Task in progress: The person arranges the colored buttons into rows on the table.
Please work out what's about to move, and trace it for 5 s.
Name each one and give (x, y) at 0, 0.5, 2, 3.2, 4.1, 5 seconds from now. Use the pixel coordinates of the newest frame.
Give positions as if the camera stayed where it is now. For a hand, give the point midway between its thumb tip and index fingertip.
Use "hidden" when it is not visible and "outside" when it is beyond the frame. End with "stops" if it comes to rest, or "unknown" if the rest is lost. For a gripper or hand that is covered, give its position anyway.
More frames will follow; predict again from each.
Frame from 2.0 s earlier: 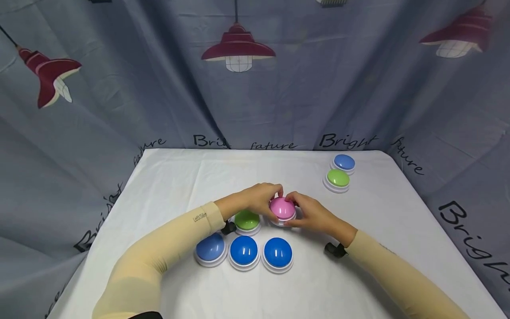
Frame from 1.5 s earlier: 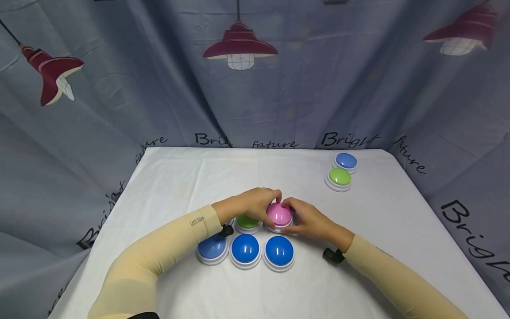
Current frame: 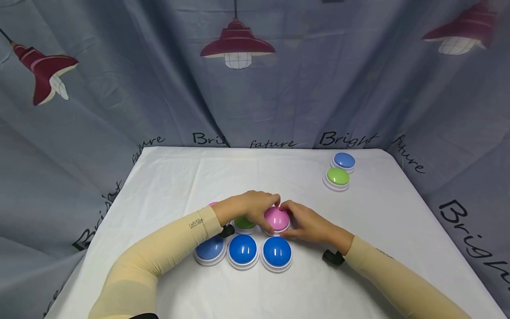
green round button: (337, 178) (337, 178) (338, 178) (332, 189) (318, 221) (312, 245)
left hand: (283, 220) (299, 207) (336, 177) (333, 183) (315, 210) (309, 233)
right hand: (285, 224) (296, 212) (348, 181) (342, 192) (329, 225) (325, 249)

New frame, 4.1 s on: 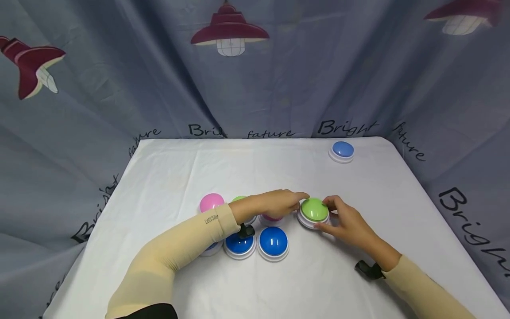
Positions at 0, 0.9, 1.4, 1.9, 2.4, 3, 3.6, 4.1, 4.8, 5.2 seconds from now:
green round button: (314, 212) (307, 236) (307, 241) stops
left hand: (312, 202) (305, 224) (306, 227) (306, 228) (310, 211) (314, 181) (319, 165) (319, 159) (327, 153) (332, 151)
right hand: (326, 216) (320, 240) (319, 245) (319, 246) (324, 225) (334, 190) (343, 172) (346, 162) (355, 156) (352, 152)

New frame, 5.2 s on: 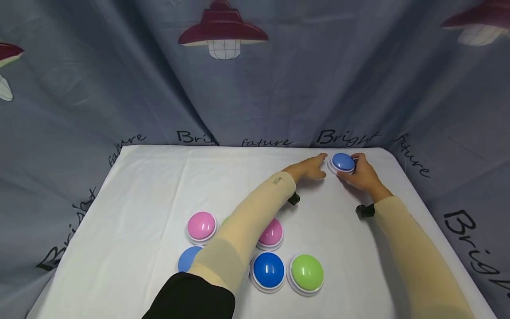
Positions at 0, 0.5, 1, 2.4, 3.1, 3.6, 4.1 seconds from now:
light blue round button: (342, 163) (340, 164) (335, 166) (314, 204) (307, 223) (301, 232) (300, 234)
left hand: (332, 163) (338, 166) (331, 165) (303, 203) (294, 221) (290, 227) (290, 229)
right hand: (353, 164) (351, 165) (344, 167) (327, 207) (320, 227) (315, 235) (314, 237)

